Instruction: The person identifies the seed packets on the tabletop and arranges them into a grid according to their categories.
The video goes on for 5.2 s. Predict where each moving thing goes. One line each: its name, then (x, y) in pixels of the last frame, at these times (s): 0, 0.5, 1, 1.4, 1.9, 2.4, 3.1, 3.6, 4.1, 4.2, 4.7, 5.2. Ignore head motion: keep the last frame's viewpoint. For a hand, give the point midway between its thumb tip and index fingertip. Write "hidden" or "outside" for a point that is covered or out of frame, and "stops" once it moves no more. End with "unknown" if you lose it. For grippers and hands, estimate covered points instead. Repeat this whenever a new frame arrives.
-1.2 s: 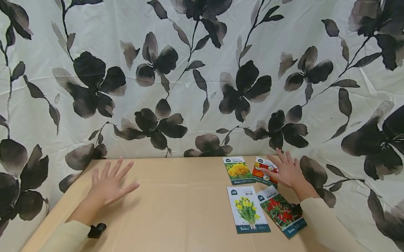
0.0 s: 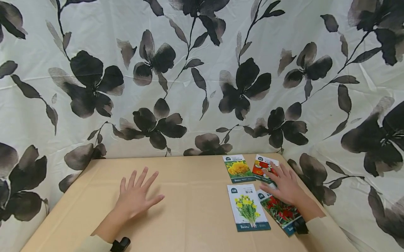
left hand: (158, 185) (176, 191) (192, 194) (205, 196) (221, 202) (235, 208) (250, 212) (255, 209) (257, 208) (257, 208) (259, 211) (262, 211)
right hand: (262, 180) (262, 187) (262, 194) (263, 198) (265, 201) (265, 204) stops

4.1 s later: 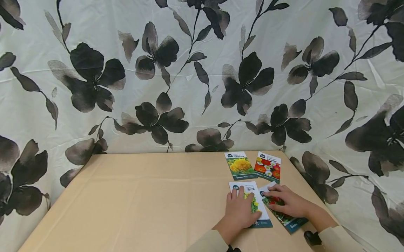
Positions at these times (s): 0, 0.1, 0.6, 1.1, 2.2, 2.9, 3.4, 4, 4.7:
white seed packet with yellow dandelions: (250, 204) (250, 204) (250, 204) (250, 205) (250, 206) (245, 207) (241, 208) (237, 208) (230, 208)
left hand: (259, 205) (259, 206) (261, 208) (264, 208) (264, 211) (260, 212) (255, 214) (251, 215) (245, 215)

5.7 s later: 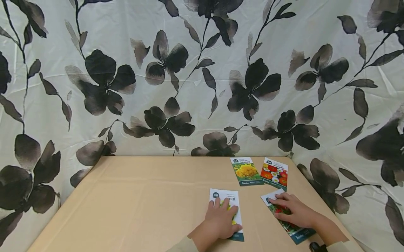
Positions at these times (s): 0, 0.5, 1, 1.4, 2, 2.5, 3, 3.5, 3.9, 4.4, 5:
white seed packet with yellow dandelions: (227, 214) (221, 215) (215, 215) (210, 215) (204, 214) (199, 215) (194, 215) (189, 216) (186, 218) (183, 218) (178, 218)
left hand: (241, 222) (235, 221) (229, 220) (225, 220) (218, 219) (212, 219) (208, 220) (203, 220) (201, 222) (197, 222) (193, 223)

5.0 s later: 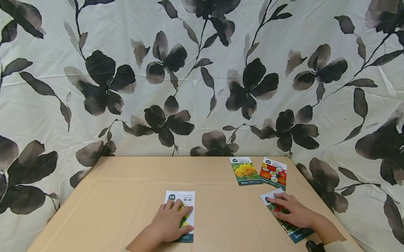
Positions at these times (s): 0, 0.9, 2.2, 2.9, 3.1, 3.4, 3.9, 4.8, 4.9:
red chili pepper seed packet: (287, 215) (287, 215) (285, 215) (282, 207) (281, 207) (281, 207) (280, 207) (278, 208) (277, 208)
right hand: (271, 210) (270, 210) (269, 209) (265, 201) (266, 202) (266, 203) (266, 204) stops

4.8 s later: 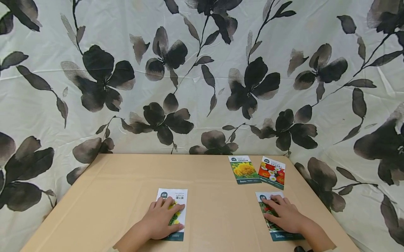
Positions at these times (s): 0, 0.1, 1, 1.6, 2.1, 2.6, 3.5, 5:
red chili pepper seed packet: (277, 216) (276, 216) (274, 216) (272, 217) (270, 217) (268, 217) (262, 216) (252, 215)
right hand: (262, 210) (262, 210) (258, 211) (257, 212) (255, 212) (252, 212) (246, 212) (237, 211)

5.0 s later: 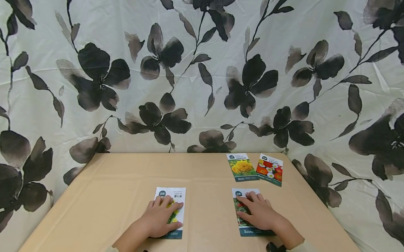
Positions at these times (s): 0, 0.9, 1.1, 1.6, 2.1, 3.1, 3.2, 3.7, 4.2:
red chili pepper seed packet: (250, 212) (242, 215) (241, 215) (239, 215) (236, 215) (232, 214) (232, 214) stops
right hand: (235, 209) (226, 212) (225, 212) (223, 211) (220, 212) (216, 211) stops

